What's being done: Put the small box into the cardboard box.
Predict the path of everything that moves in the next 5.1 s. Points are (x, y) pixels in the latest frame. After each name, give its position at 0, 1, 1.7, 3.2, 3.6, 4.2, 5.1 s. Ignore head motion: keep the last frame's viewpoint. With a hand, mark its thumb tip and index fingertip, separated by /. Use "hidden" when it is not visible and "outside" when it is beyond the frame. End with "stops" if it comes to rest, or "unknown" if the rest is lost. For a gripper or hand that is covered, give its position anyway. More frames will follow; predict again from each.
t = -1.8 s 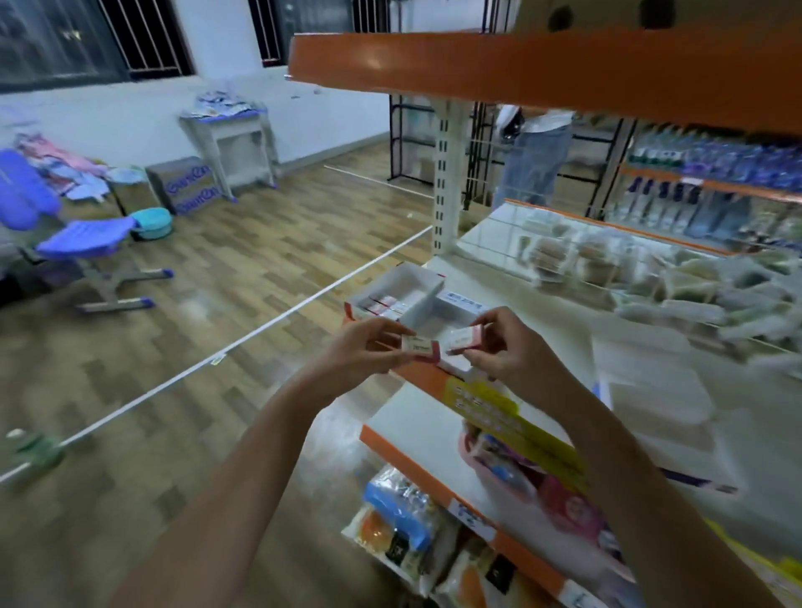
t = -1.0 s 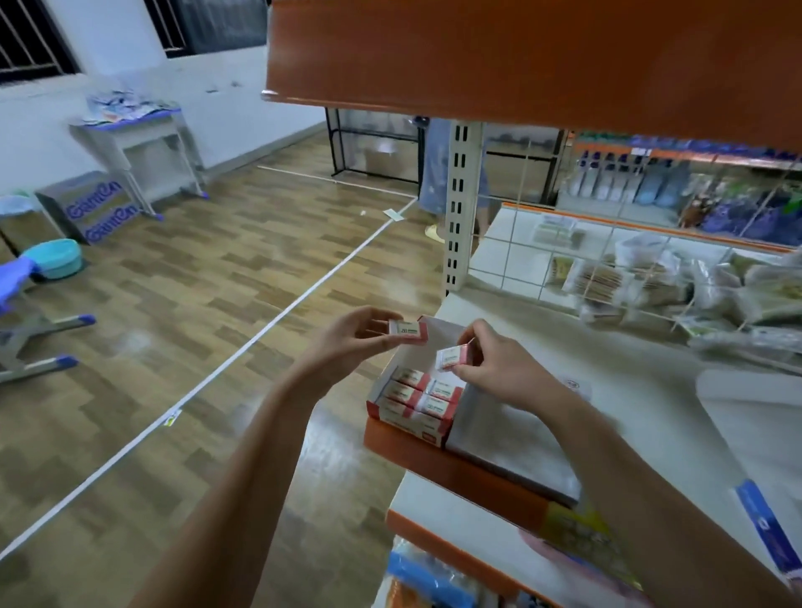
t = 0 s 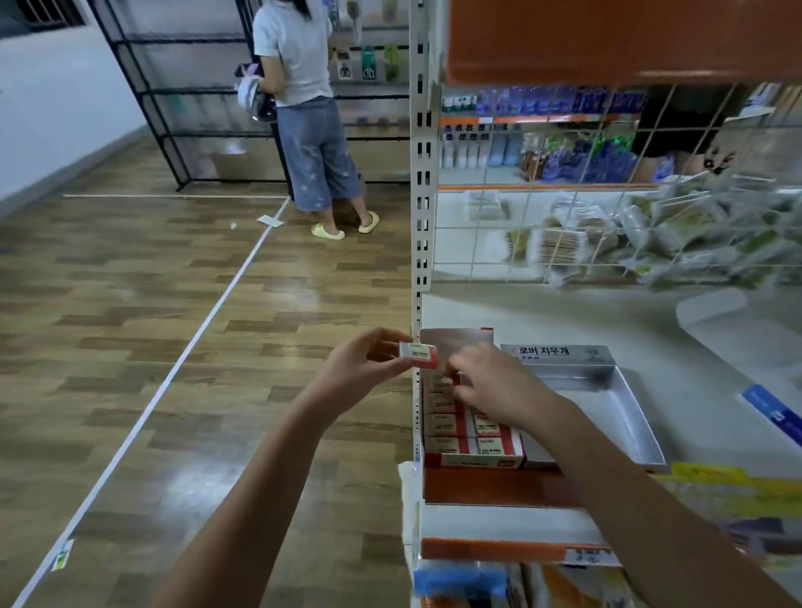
red and white boxed eraser: (419, 355) (482, 375) (485, 379) hidden hidden hidden hidden
left hand: (414, 360)/(413, 341) (488, 375)/(480, 350) (489, 380)/(483, 365) outside outside outside outside
right hand: (443, 383)/(443, 371) (502, 392)/(516, 417) (499, 390)/(519, 420) outside outside outside outside

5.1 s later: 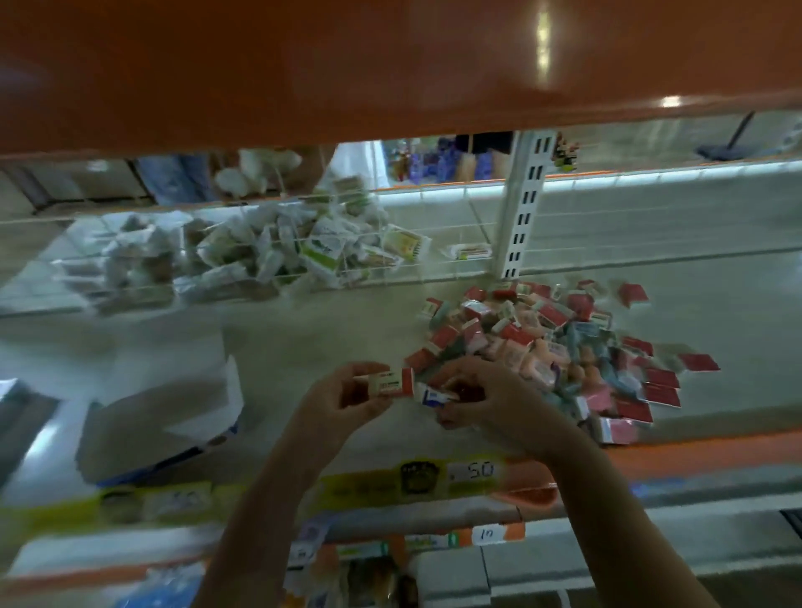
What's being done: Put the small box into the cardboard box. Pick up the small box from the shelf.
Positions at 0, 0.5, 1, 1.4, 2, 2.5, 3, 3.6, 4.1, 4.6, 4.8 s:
red and white boxed eraser: (391, 384) (184, 414) (55, 421) (68, 415) (39, 415) outside outside outside outside outside outside
blue and white boxed eraser: (435, 397) (237, 405) (121, 444) (126, 458) (80, 479) (50, 484) (20, 489) outside hidden hidden hidden
left hand: (387, 401)/(387, 374) (183, 431)/(175, 401) (55, 435)/(41, 408) (68, 432)/(57, 404) (45, 429)/(30, 402) (3, 424)/outside outside outside outside outside outside
right hand: (433, 413)/(428, 387) (236, 411)/(232, 399) (104, 451)/(120, 437) (103, 463)/(122, 444) (59, 475)/(81, 459) (13, 480)/(29, 471) (25, 476)/(23, 468) outside outside outside outside

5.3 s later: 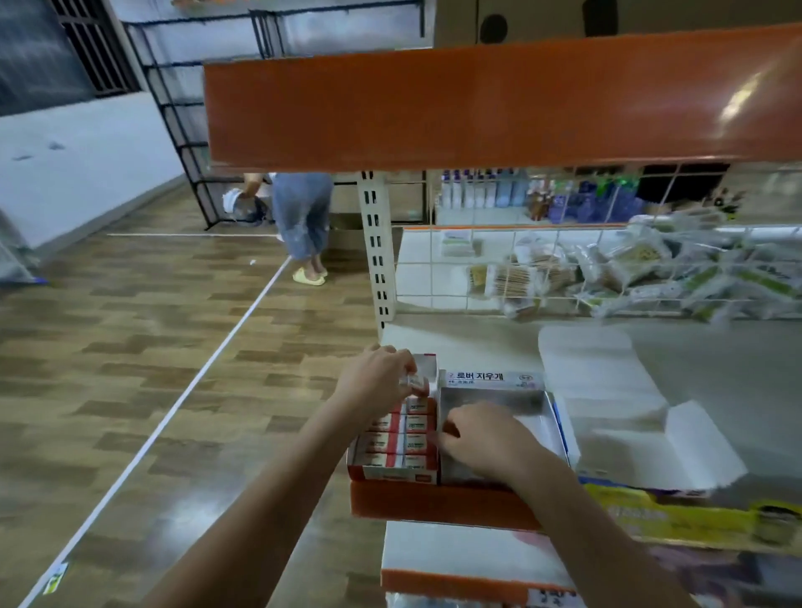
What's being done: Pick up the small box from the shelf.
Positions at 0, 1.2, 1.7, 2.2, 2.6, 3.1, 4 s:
left hand: (423, 378)/(416, 359) (790, 385)/(759, 361) outside outside outside outside outside
right hand: (426, 428)/(452, 444) outside outside outside outside outside outside

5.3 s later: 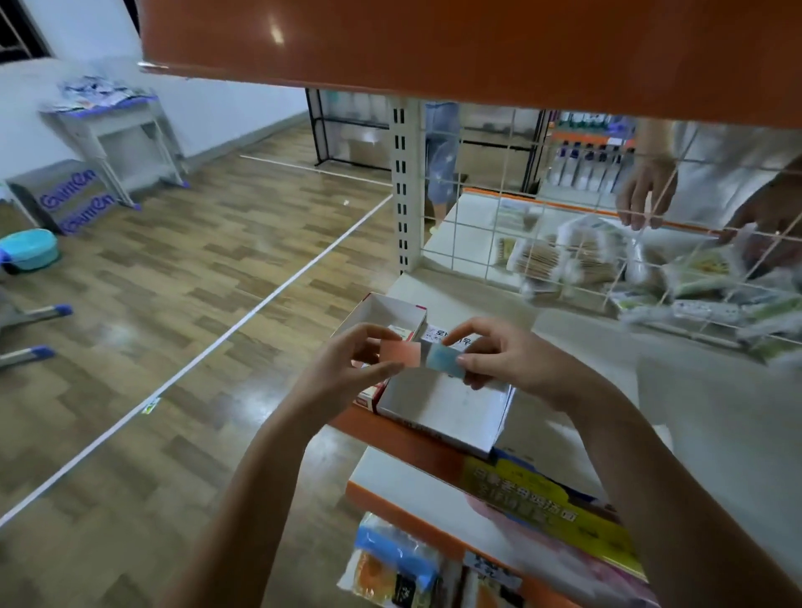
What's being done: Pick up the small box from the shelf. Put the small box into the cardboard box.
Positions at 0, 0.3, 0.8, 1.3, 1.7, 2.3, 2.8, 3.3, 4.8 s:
pink eraser: (400, 353) (391, 336) (389, 324) (407, 341) (430, 380) (422, 395) (419, 397) stops
light blue eraser: (446, 361) (422, 374) (398, 402) stops
left hand: (403, 364)/(402, 337) (394, 346)/(394, 322) (387, 330)/(388, 310) (407, 348)/(413, 326) (434, 387)/(448, 366) (431, 385)/(427, 376) (434, 383)/(439, 392) (557, 350)/(568, 339) outside
right hand: (455, 357)/(441, 346) (432, 369)/(417, 358) (411, 396)/(396, 389) (410, 398)/(404, 393) (508, 353)/(516, 360) (503, 387)/(525, 409) (512, 396)/(527, 407) (588, 389)/(609, 370) outside

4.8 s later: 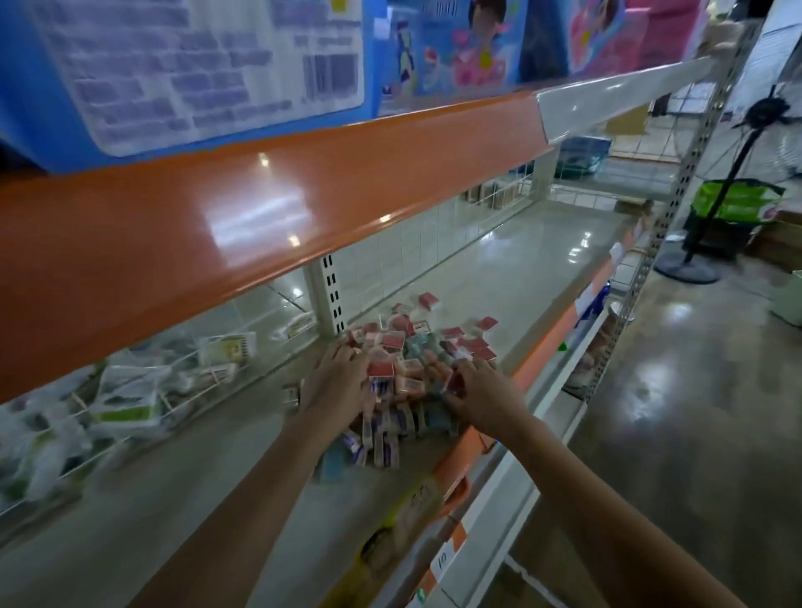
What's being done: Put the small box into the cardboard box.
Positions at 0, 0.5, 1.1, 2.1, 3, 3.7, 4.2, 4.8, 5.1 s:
red and white boxed eraser: hidden (380, 355) (354, 468) hidden hidden hidden hidden hidden hidden
left hand: (369, 379)/(373, 346) (375, 362)/(378, 346) (362, 481)/(352, 455) unknown
right hand: (436, 387)/(451, 362) (433, 347)/(427, 344) (378, 457)/(381, 454) unknown

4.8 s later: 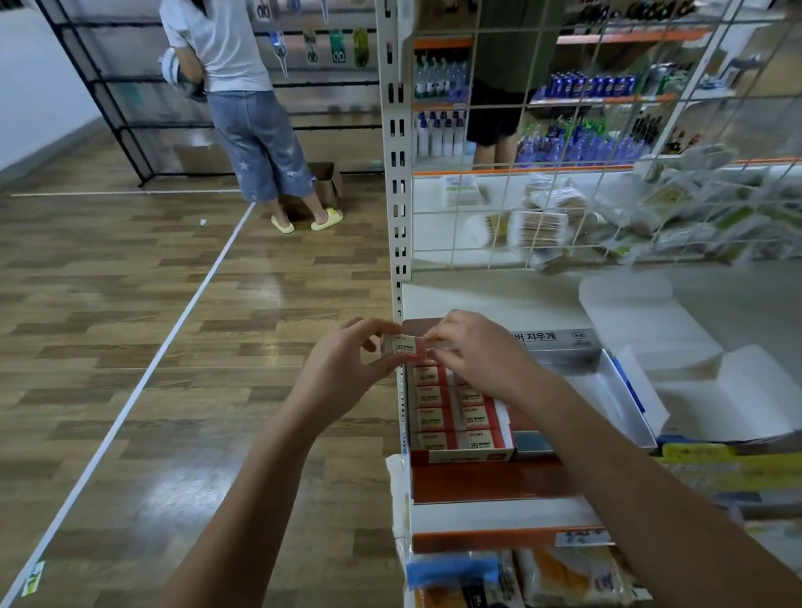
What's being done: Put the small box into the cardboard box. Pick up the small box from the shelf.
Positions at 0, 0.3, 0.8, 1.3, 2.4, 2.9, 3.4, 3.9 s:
red and white boxed eraser: (402, 347) (441, 337) (445, 336) (447, 339) hidden hidden hidden hidden
left hand: (409, 360)/(406, 329) (449, 338)/(441, 314) (447, 334)/(447, 309) (446, 334)/(453, 321) (449, 321)/(462, 332) (484, 321)/(472, 323) outside outside
right hand: (425, 345)/(420, 333) (495, 350)/(517, 366) (488, 382)/(509, 403) (488, 385)/(500, 400) (486, 380)/(497, 391) (508, 371)/(517, 383) outside outside

